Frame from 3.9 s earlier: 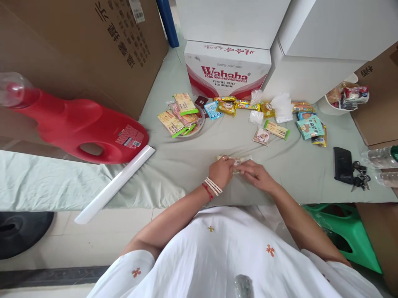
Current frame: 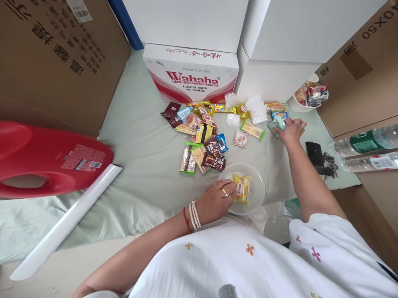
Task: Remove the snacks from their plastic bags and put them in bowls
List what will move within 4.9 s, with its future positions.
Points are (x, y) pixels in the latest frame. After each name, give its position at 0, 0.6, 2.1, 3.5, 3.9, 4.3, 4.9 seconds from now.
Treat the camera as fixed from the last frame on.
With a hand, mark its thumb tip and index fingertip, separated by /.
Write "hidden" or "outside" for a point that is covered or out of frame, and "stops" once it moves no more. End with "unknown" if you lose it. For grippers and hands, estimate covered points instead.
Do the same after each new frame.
teal snack packet: (277, 125) (231, 188) (238, 194) hidden hidden hidden hidden
light blue snack packet: (280, 116) (280, 116) (280, 116) (230, 195) (236, 200) stops
orange and yellow snack packet: (275, 107) (275, 107) (275, 107) (275, 107) (275, 107) (271, 110) (279, 139)
left hand: (234, 198)/(238, 195) (228, 191)/(237, 187) (216, 202)/(226, 194) (221, 190)/(231, 183) (229, 190)/(235, 190) (231, 185)/(230, 185) (231, 185)/(230, 180)
right hand: (274, 126)/(283, 124) (231, 184)/(232, 179) (269, 150)/(261, 143) (229, 202)/(217, 179) (271, 122)/(275, 114) (266, 117)/(275, 104) (278, 147)/(279, 138)

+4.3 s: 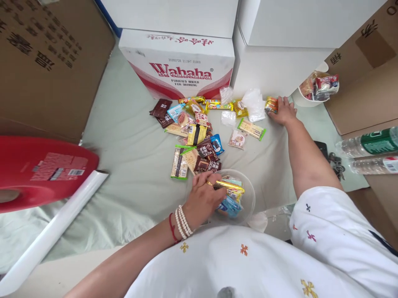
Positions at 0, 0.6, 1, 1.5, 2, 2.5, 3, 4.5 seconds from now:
clear plastic bowl: (231, 197) (231, 203) (219, 228) (219, 228) (221, 229) (230, 219) (259, 184) (289, 113)
light blue snack packet: (230, 205) (230, 205) (230, 205) (230, 205) (230, 205) (231, 213) (257, 183) (290, 115)
orange and yellow snack packet: (272, 105) (280, 141) (258, 186) (240, 195) (225, 201) (227, 197) (260, 167) (296, 100)
thin clear plastic bag: (253, 104) (253, 104) (253, 104) (253, 104) (253, 104) (253, 104) (253, 104) (243, 158)
left hand: (225, 193)/(224, 193) (226, 193)/(225, 187) (239, 185)/(241, 170) (234, 211)/(249, 194) (211, 192)/(205, 185) (222, 197)/(218, 202) (248, 168)/(247, 170) (180, 208)/(185, 208)
right hand: (267, 114)/(278, 99) (279, 149)/(281, 138) (264, 190)/(258, 174) (237, 193)/(244, 168) (231, 204)/(228, 181) (234, 198)/(233, 169) (267, 176)/(267, 157) (248, 163)/(251, 161)

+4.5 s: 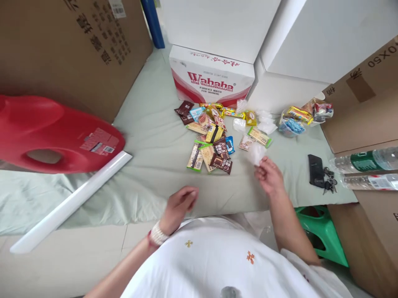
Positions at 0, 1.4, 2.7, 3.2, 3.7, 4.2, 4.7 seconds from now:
thin clear plastic bag: (257, 154) (228, 180) (222, 189) (222, 194) (222, 193) (219, 195) (215, 196)
left hand: (197, 191)/(198, 194) (220, 188)/(218, 184) (184, 167)/(183, 174) (218, 185)/(215, 192) (217, 190)/(213, 196) (213, 184)/(211, 188) (213, 186)/(211, 191)
right hand: (258, 161)/(260, 160) (235, 178)/(237, 181) (249, 188)/(250, 191) (232, 201)/(229, 204) (228, 187)/(226, 186) (226, 187)/(225, 187) (219, 191)/(222, 192)

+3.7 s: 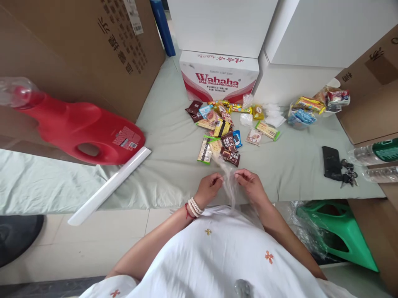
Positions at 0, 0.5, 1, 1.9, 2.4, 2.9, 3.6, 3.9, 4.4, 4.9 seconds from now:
thin clear plastic bag: (229, 180) (227, 182) (224, 183) (226, 178) (235, 178) (232, 185) (241, 173) (242, 174) (221, 177) (224, 184)
left hand: (225, 179)/(222, 185) (222, 173)/(220, 178) (221, 175)/(220, 180) (216, 170)/(216, 173) (224, 169)/(218, 172) (231, 162)/(228, 168) (222, 159)/(225, 162) (205, 191)/(211, 193) (210, 180)/(209, 181) (203, 188)/(198, 174)
right hand: (235, 176)/(234, 176) (234, 176)/(233, 177) (227, 180)/(229, 181) (233, 168)/(234, 171) (247, 170)/(250, 174) (244, 178)/(245, 181) (261, 154)/(263, 157) (287, 176)/(287, 177) (228, 186)/(230, 174) (253, 171)/(252, 176)

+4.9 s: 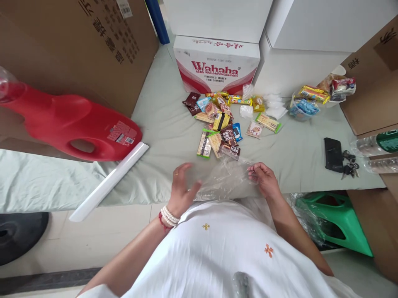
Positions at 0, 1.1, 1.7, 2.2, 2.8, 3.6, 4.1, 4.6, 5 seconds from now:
thin clear plastic bag: (224, 178) (209, 181) (202, 179) (190, 179) (196, 168) (193, 168) (192, 169) (191, 175) (191, 178)
brown chocolate snack packet: (230, 150) (228, 145) (218, 145) (200, 171) (200, 171) (199, 169) (195, 171) (198, 172) (197, 175)
left hand: (204, 183)/(198, 169) (171, 181)/(174, 182) (171, 162)/(175, 164) (169, 204)/(173, 195) (167, 163)/(163, 164) (195, 178)/(202, 173) (189, 162)/(169, 138) (176, 189)/(175, 195) (179, 181)/(178, 185)
right hand: (253, 164)/(252, 170) (226, 141)/(234, 134) (221, 157)/(219, 142) (222, 200)/(213, 184) (227, 152)/(225, 150) (205, 175)/(201, 177) (205, 174)/(203, 178) (210, 177)/(201, 178) (213, 177)/(201, 180)

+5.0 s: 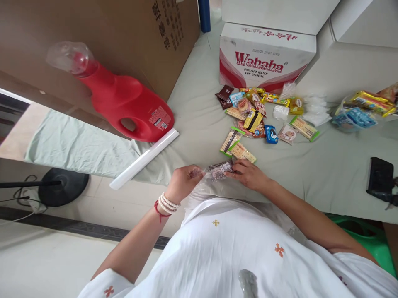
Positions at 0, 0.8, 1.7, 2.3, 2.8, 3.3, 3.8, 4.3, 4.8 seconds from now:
thin clear plastic bag: (215, 171) (236, 168) (230, 167) (305, 129) (352, 106) (369, 107) (372, 105) stops
brown chocolate snack packet: (221, 170) (236, 168) (231, 167) (306, 129) (352, 106) (369, 107) (372, 105) stops
small folded clear plastic bag: (280, 112) (280, 112) (280, 112) (280, 112) (280, 112) (280, 112) (280, 112) (280, 113) (264, 159)
left hand: (205, 172)/(202, 176) (223, 171)/(227, 170) (222, 165)/(220, 162) (235, 170)/(231, 170) (223, 174)/(224, 174) (223, 177)/(226, 177) (220, 180)/(224, 181) (214, 184)/(218, 184) (262, 166)/(257, 163)
right hand: (235, 175)/(224, 175) (245, 165)/(238, 161) (229, 171)/(228, 158) unknown

